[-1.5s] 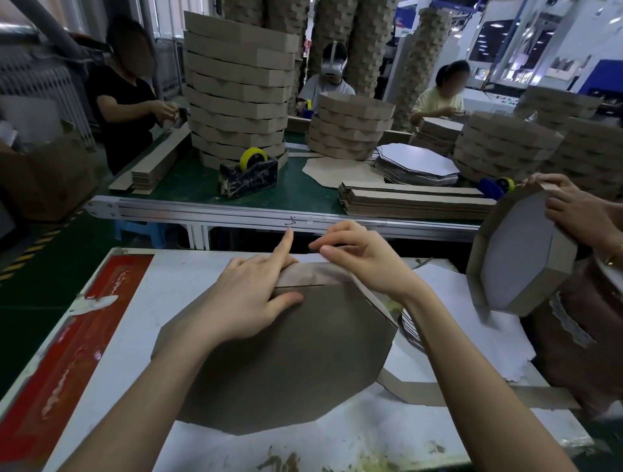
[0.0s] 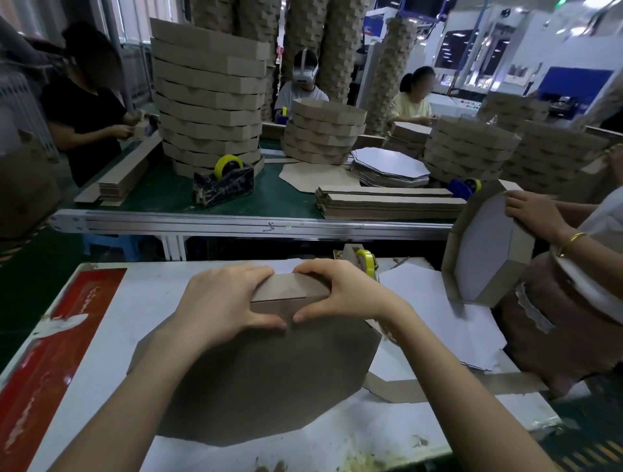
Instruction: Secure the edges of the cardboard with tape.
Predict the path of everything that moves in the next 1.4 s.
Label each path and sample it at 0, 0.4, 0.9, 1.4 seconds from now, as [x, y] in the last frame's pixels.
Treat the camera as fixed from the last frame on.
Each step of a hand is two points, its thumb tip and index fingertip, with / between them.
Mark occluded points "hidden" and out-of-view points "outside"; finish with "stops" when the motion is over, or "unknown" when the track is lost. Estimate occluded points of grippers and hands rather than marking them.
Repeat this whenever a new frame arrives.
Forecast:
polygonal cardboard panel with attached edge strip: [261, 362] [264, 299] [230, 345] [240, 347]
left hand: [294, 320]/[280, 269] [272, 299]/[264, 241] [174, 445]/[214, 387] [197, 403]/[205, 401]
right hand: [292, 315]/[289, 272] [287, 293]/[295, 248] [214, 458]/[215, 407] [236, 412]/[237, 409]

